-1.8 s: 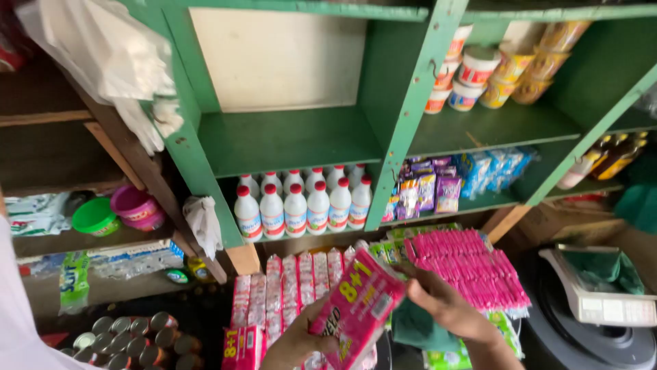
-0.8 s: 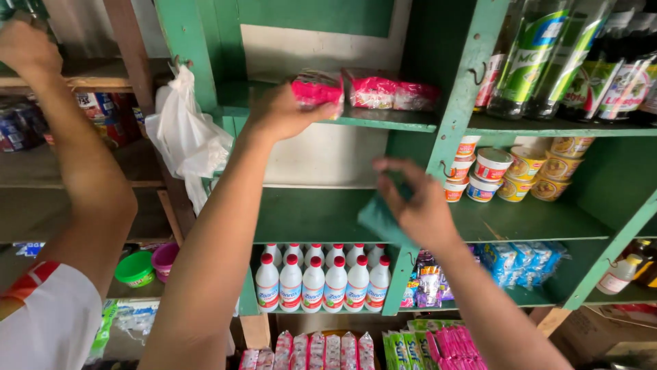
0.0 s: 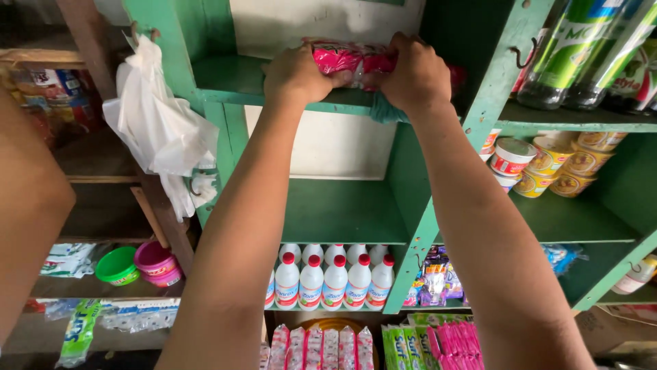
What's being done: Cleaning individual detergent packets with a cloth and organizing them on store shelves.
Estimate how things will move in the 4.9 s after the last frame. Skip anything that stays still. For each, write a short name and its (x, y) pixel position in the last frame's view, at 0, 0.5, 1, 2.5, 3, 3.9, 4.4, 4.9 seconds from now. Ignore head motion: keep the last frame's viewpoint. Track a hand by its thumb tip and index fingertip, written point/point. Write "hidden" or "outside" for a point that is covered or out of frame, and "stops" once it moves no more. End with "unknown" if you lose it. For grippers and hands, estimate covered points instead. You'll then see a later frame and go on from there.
green cleaning cloth: (387, 109) (385, 109) (372, 109) outside outside outside outside outside
left hand: (349, 81)/(308, 52) (337, 80)/(323, 43) (338, 88)/(330, 63) outside outside outside outside outside
right hand: (374, 77)/(390, 50) (364, 84)/(392, 54) (356, 86)/(384, 51) outside outside outside outside outside

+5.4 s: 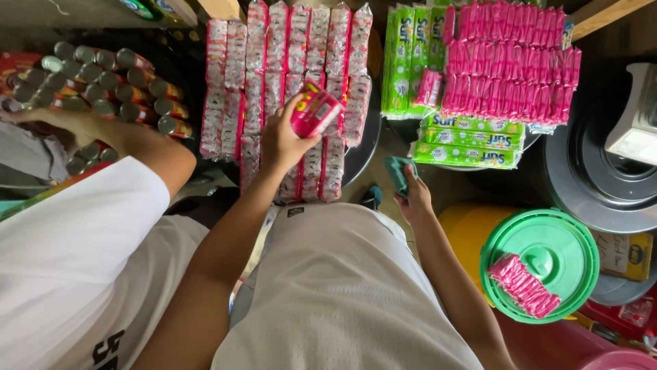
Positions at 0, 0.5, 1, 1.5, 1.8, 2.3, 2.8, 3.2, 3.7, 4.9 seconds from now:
green cleaning cloth: (398, 173) (419, 182) (404, 180) (337, 129) (271, 156) (271, 149) (278, 139) (329, 100) (316, 109) (308, 119)
pink Speed detergent multipack: (315, 111) (326, 128) (324, 133) (314, 138) (319, 134) (321, 137) (321, 132) (315, 140) (313, 145) (310, 149)
left hand: (318, 138)/(299, 95) (335, 136)/(321, 111) (326, 150)/(310, 122) (307, 174)/(284, 127) (294, 178)/(275, 135) (289, 161)/(283, 133) (295, 157)/(286, 131) (303, 164)/(290, 125) stops
right hand: (412, 168)/(404, 175) (431, 176)/(423, 184) (416, 171)/(411, 176) (344, 115)/(345, 115) (271, 151)/(266, 133) (275, 154)/(274, 141) (278, 147)/(277, 132) (331, 95)/(333, 89) (313, 105)/(317, 98) (306, 118)/(308, 109)

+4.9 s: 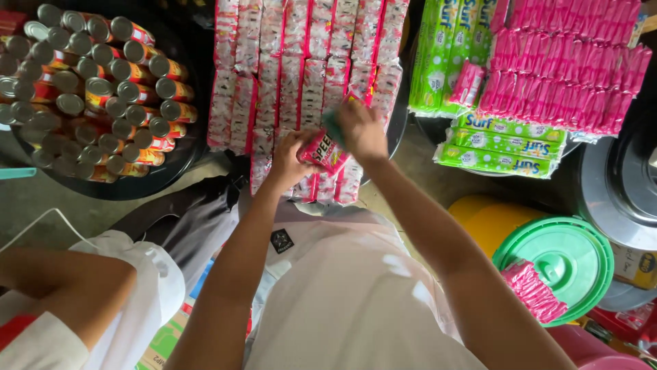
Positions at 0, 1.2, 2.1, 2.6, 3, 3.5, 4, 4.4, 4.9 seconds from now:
green cleaning cloth: (335, 125) (347, 126) (416, 141) (403, 162) (390, 143) (343, 118) (339, 115) (311, 184) (324, 151)
pink Speed detergent multipack: (330, 144) (334, 145) (340, 138) (341, 135) (337, 145) (332, 152) (334, 153) (339, 137) (333, 153)
left hand: (324, 172)/(318, 132) (325, 173)/(316, 136) (324, 173)/(315, 137) (338, 171)/(319, 127) (326, 164)/(325, 152) (339, 185)/(326, 151) (337, 189)/(322, 157) (330, 194)/(317, 161) (331, 191)/(318, 155)
right hand: (333, 124)/(337, 115) (344, 128)/(345, 116) (428, 131)/(423, 130) (416, 152)/(403, 150) (394, 134)/(392, 123) (344, 115)/(346, 106) (337, 107)/(344, 103) (314, 190)/(306, 177) (334, 150)/(328, 138)

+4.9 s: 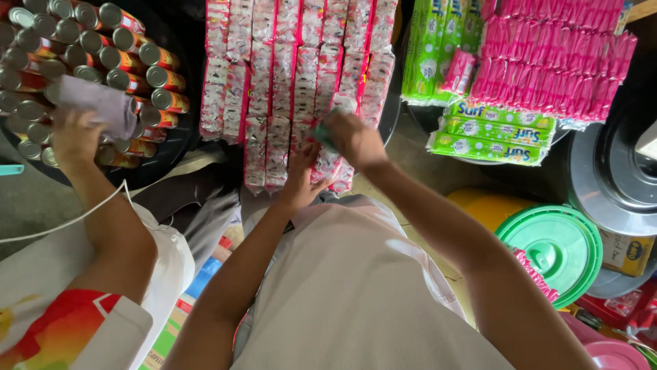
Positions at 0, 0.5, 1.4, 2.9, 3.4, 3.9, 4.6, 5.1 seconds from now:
green cleaning cloth: (324, 137) (338, 97) (344, 90) (347, 92) (347, 93) (314, 170) (327, 152) (325, 152)
pink Speed detergent multipack: (333, 142) (335, 141) (333, 143) (337, 141) (336, 142) (341, 129) (336, 135) (336, 133)
right hand: (334, 136)/(328, 124) (336, 95)/(342, 87) (348, 86)/(350, 79) (352, 86)/(353, 79) (351, 88)/(353, 83) (326, 178)/(314, 162) (328, 150)/(330, 140) (327, 149)/(328, 138)

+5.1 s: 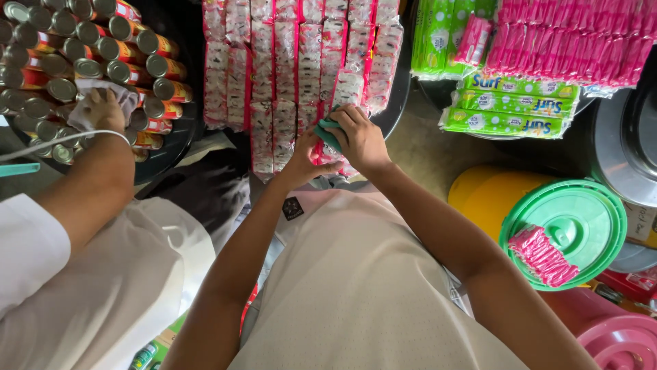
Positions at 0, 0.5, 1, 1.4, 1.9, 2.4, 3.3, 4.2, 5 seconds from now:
green cleaning cloth: (330, 134) (328, 132) (326, 142) (330, 153) (390, 166) (393, 166) (335, 92) (323, 149) (353, 163)
pink Speed detergent multipack: (341, 113) (342, 112) (347, 106) (348, 107) (340, 119) (337, 104) (340, 141) (341, 126) (336, 139)
left hand: (340, 169)/(330, 128) (341, 163)/(332, 130) (342, 163)/(328, 118) (342, 159)/(329, 114) (324, 121)/(317, 98) (346, 123)/(319, 78) (311, 116)/(340, 114) (310, 118)/(341, 138) (312, 116)/(343, 124)
right hand: (331, 131)/(333, 118) (329, 128)/(331, 118) (329, 150)/(326, 135) (334, 162)/(331, 148) (386, 157)/(390, 159) (392, 155)/(395, 161) (337, 90)/(341, 81) (327, 159)/(326, 145) (358, 170)/(356, 160)

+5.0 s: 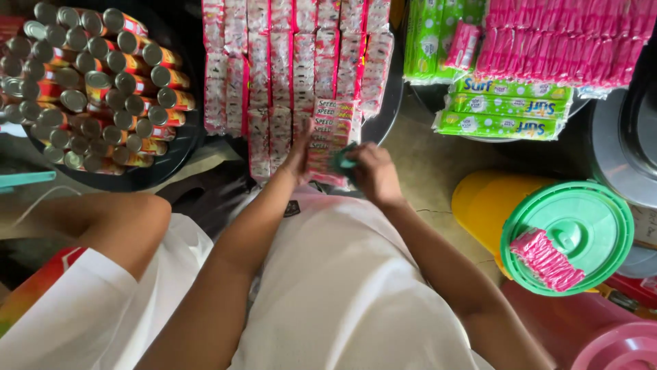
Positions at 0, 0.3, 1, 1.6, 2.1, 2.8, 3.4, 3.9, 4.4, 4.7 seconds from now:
green cleaning cloth: (345, 161) (360, 183) (436, 176) (498, 231) (607, 145) (556, 203) (527, 222) outside outside (650, 165)
pink Speed detergent multipack: (331, 141) (345, 165) (396, 188) (491, 205) (513, 194) (488, 170) (508, 167) (506, 152) (556, 191) (561, 194)
left hand: (307, 119)/(337, 127) (334, 141)/(360, 151) (388, 168)/(404, 158) (481, 189)/(517, 165) (504, 174)/(534, 169) (482, 155)/(506, 144) (496, 159)/(520, 151) (508, 161)/(502, 138) (569, 203)/(568, 166) (555, 211)/(565, 176)
right hand: (350, 168)/(348, 158) (352, 196)/(361, 183) (437, 183)/(451, 170) (492, 236)/(506, 228) (619, 134)/(615, 141) (562, 193)/(582, 192) (529, 223)/(543, 214) (656, 145)/outside outside (648, 155)/outside

